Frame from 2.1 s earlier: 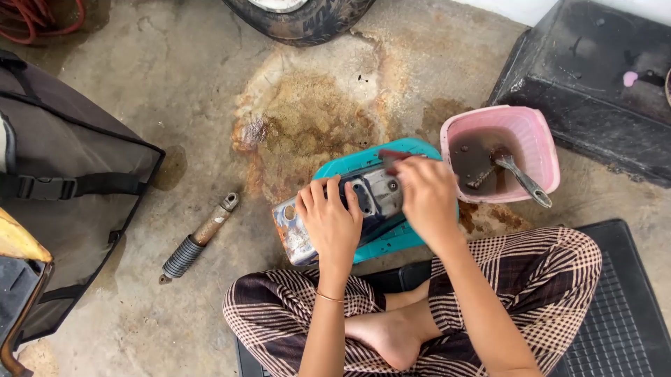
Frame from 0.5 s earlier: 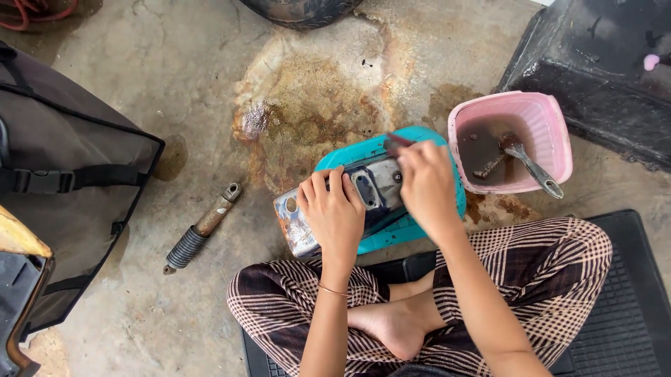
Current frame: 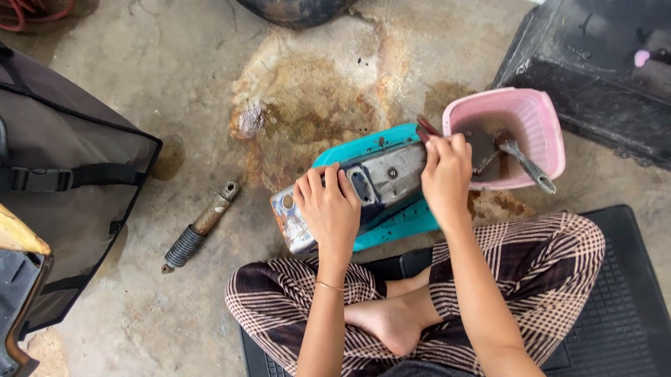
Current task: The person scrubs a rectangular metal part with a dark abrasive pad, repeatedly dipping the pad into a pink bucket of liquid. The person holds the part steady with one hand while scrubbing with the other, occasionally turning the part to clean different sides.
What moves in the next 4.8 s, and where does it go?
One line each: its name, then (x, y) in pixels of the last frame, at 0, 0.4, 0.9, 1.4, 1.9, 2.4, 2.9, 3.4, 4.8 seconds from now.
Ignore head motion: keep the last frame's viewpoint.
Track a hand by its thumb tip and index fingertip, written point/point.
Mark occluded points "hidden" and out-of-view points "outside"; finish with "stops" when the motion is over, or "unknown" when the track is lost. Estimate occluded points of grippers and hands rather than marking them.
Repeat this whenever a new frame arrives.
blue and silver metal part: (354, 193) (358, 194) (356, 202) (347, 191) (342, 202) (369, 196) (383, 191) (402, 181) (398, 178)
dark maroon abrasive pad: (428, 131) (417, 150) (472, 151) (482, 138) (462, 124) (477, 143) (460, 161) (487, 160) (387, 70)
left hand: (337, 173)/(338, 170) (338, 176)/(338, 172) (337, 184)/(335, 184) (329, 172)/(325, 175) (324, 186)/(320, 186) (342, 189)/(343, 170) (354, 177)/(290, 194) (348, 161)/(303, 178) (569, 130)/(546, 34)
right hand: (431, 144)/(431, 143) (418, 166)/(413, 160) (483, 143)/(479, 137) (473, 135)/(481, 127) (461, 135)/(463, 129) (476, 125)/(472, 123) (457, 145)/(453, 144) (486, 146)/(485, 142) (371, 61)/(440, 50)

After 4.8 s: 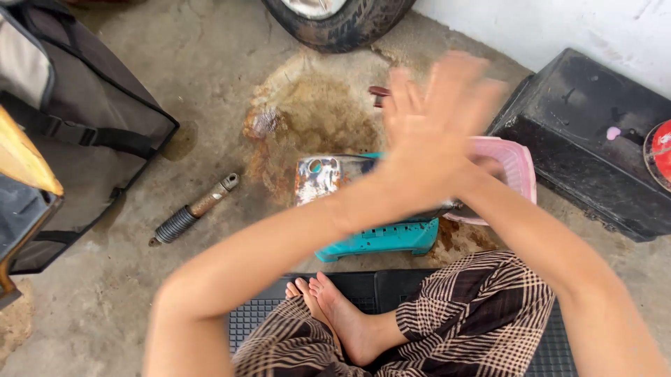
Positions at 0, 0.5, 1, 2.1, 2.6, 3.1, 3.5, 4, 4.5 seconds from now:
blue and silver metal part: (362, 178) (362, 178) (362, 178) (386, 180) (381, 175) (378, 180) (374, 181) (371, 181) (372, 186)
dark maroon abrasive pad: (380, 96) (390, 88) (406, 89) (457, 172) (471, 174) (478, 161) (416, 158) (399, 164) (422, 151)
right hand: (368, 87)/(422, 88) (372, 94)/(377, 100) (386, 92)/(395, 102) (456, 173)/(459, 172) (475, 174)/(482, 171) (477, 166)/(480, 159) (406, 180)/(407, 179) (397, 181)/(397, 181) (422, 164)/(417, 158)

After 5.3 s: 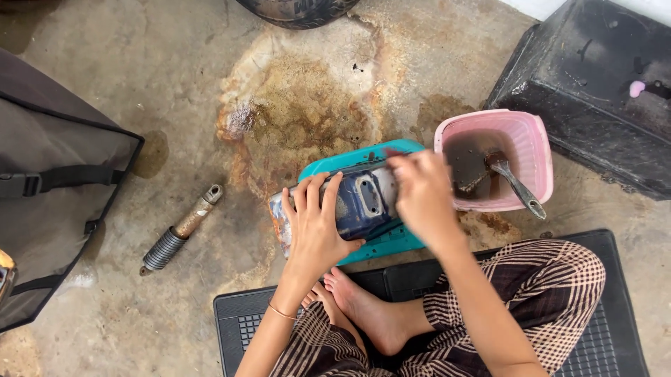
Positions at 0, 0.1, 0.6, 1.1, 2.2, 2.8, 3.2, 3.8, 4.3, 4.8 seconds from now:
dark maroon abrasive pad: (396, 155) (373, 164) (429, 150) (391, 160) (441, 157) (436, 168) (423, 171) (430, 168) (396, 190) (434, 160)
right hand: (405, 171)/(394, 167) (389, 180)/(375, 175) (424, 168)/(416, 163) (403, 173)/(392, 172) (447, 164)/(443, 156) (429, 186)/(420, 176) (419, 190)/(413, 178) (423, 189)/(415, 176) (403, 197)/(394, 185) (428, 178)/(418, 172)

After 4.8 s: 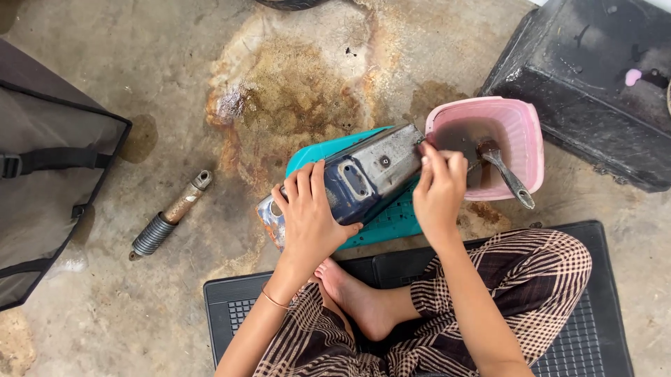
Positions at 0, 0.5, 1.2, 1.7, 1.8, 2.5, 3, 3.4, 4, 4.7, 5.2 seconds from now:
dark maroon abrasive pad: (426, 146) (378, 179) (388, 177) (421, 147) (380, 180) (377, 180) (428, 144) (396, 164) (426, 145) (433, 136) (462, 141)
left hand: (355, 230)/(321, 162) (354, 231)/(320, 163) (355, 232)/(320, 163) (354, 232)/(320, 164) (354, 233)/(319, 164) (354, 232)/(318, 165) (353, 234)/(318, 166) (353, 234)/(317, 167) (353, 235)/(317, 168) (352, 237)/(317, 171) (359, 237)/(315, 175)
right hand: (419, 164)/(409, 158) (389, 185)/(378, 175) (394, 189)/(384, 178) (418, 166)/(413, 152) (393, 186)/(384, 172) (385, 190)/(377, 178) (423, 163)/(415, 153) (397, 185)/(389, 171) (417, 163)/(410, 153) (438, 151)/(434, 141) (468, 142)/(463, 136)

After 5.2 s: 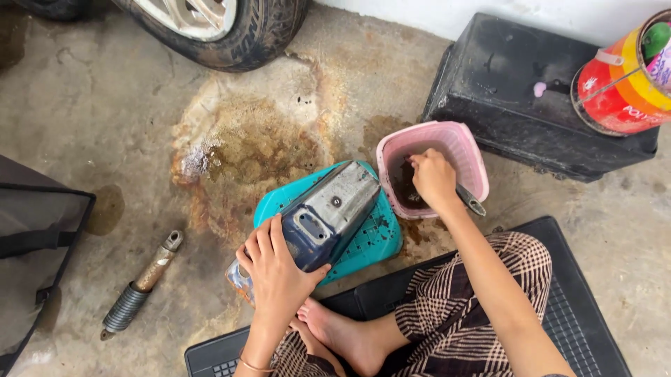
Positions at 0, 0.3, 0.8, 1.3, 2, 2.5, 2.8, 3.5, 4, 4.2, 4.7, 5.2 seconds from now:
blue and silver metal part: (309, 228) (308, 227) (308, 229) (307, 229) (306, 229) (305, 232) (304, 233) (305, 232) (303, 238) stops
dark maroon abrasive pad: (413, 163) (406, 167) (421, 162) (402, 189) (343, 179) (334, 159) (333, 155) (359, 156) (369, 170) (390, 166) (349, 212) (340, 220)
right hand: (418, 164)/(412, 159) (411, 166)/(407, 163) (431, 162)/(429, 152) (410, 186)/(410, 177) (351, 188)/(341, 187) (339, 169)/(330, 170) (336, 171)/(329, 171) (373, 160)/(362, 154) (380, 182)/(366, 173) (395, 179)/(382, 168) (358, 217)/(344, 213) (355, 224)/(341, 220)

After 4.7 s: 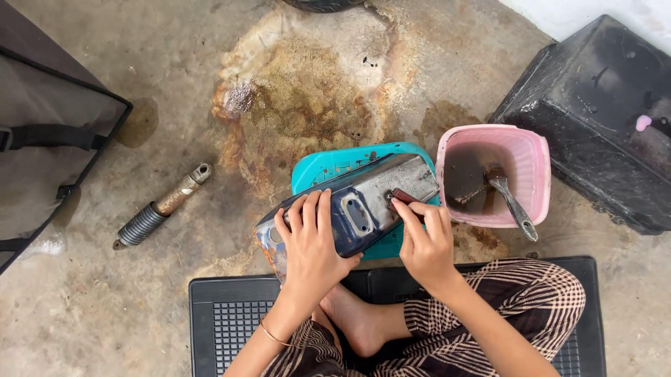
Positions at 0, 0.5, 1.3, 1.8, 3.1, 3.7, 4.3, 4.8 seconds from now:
dark maroon abrasive pad: (406, 200) (393, 205) (420, 179) (395, 178) (371, 161) (374, 173) (378, 176) (416, 145)
right hand: (414, 208)/(399, 199) (408, 214)/(393, 205) (423, 195)/(408, 187) (407, 186)/(391, 180) (390, 181)/(371, 175) (394, 184)/(376, 178) (397, 189)/(380, 178) (418, 166)/(406, 157)

